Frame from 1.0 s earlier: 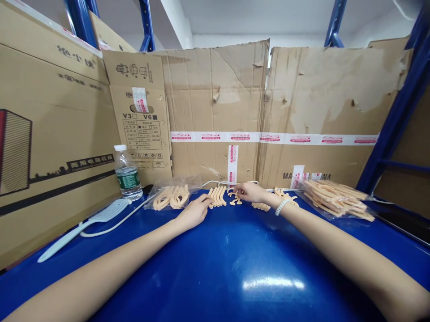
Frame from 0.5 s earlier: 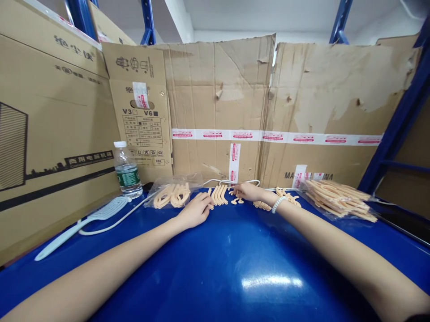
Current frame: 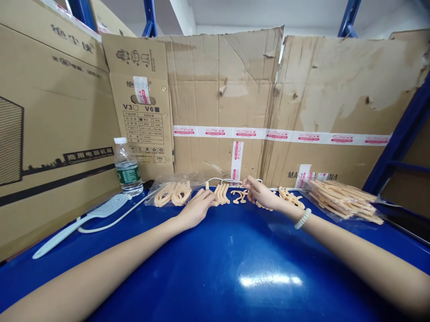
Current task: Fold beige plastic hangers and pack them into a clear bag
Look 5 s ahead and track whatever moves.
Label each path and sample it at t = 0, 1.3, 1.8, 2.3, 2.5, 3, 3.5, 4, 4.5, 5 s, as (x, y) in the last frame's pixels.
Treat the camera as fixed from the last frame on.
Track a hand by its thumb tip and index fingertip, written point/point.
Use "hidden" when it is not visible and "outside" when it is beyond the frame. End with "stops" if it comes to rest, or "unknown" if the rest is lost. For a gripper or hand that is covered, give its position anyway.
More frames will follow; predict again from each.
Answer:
beige plastic hanger arm: (208, 191) (225, 210) (223, 213) stops
beige plastic hanger hook: (247, 185) (249, 198) (252, 200) (249, 207) (253, 207) (253, 200) (254, 197) (253, 198) (251, 201) (249, 201)
left hand: (215, 202)/(218, 205) (239, 221)/(234, 215) (238, 221)/(236, 218) (237, 221)/(236, 216) (236, 220)/(235, 216) (236, 221)/(235, 217) (237, 221)/(235, 219) (235, 219)/(234, 218) (236, 219)/(237, 220) (238, 221)/(238, 223)
right hand: (242, 184)/(243, 188) (246, 212)/(249, 210) (244, 212)/(244, 214) (245, 211)/(245, 215) (248, 199)/(243, 210) (247, 205)/(245, 211) (248, 206)/(245, 207) (246, 206)/(245, 213) (243, 208)/(241, 216) (244, 208)/(243, 216)

